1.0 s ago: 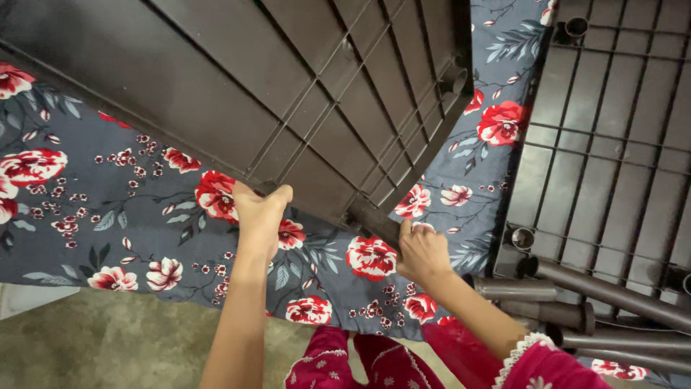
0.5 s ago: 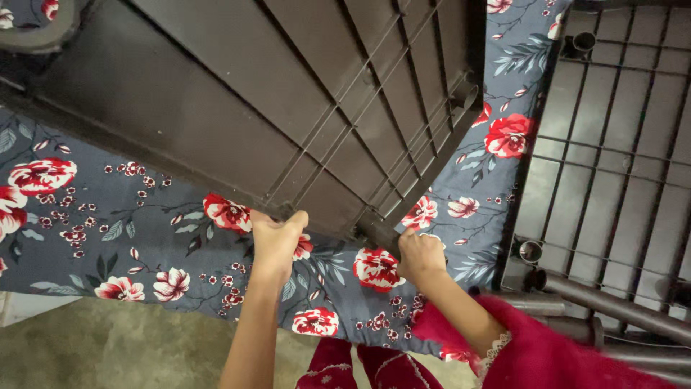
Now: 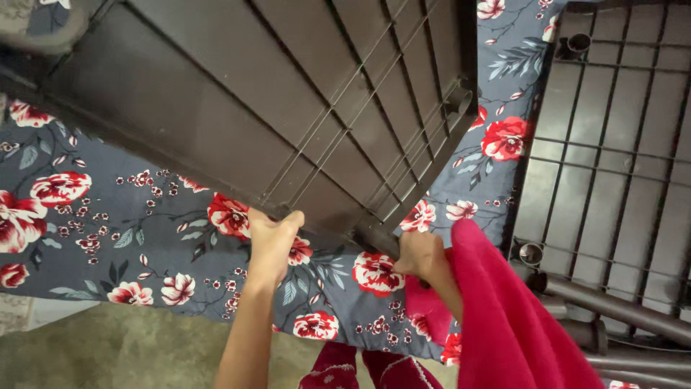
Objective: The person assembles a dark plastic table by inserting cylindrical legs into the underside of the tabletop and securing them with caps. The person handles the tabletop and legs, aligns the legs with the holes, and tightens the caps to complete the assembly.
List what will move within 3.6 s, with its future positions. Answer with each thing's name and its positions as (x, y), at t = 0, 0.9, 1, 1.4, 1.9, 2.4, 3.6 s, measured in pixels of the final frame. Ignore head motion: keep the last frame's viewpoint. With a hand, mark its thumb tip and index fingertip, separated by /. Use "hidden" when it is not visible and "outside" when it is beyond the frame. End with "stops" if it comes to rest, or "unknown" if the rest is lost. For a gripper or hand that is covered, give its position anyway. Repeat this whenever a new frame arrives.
dark brown plastic tabletop: (297, 97) (304, 96) (305, 93) (333, 87) (326, 90) (332, 96) (326, 103)
short dark plastic table leg: (389, 245) (406, 247) (407, 247) (409, 251) (412, 255) (402, 248) (389, 242)
left hand: (301, 212)/(291, 200) (303, 207)/(290, 185) (307, 206)/(296, 187) (314, 196)/(304, 165) (314, 202)/(303, 172) (324, 206)/(316, 181) (323, 216)/(315, 201)
right hand: (401, 265)/(410, 253) (464, 314)/(461, 291) (406, 316)/(411, 284) (423, 300)/(430, 265) (458, 373)/(459, 366) (402, 269)/(430, 238) (398, 271)/(411, 243)

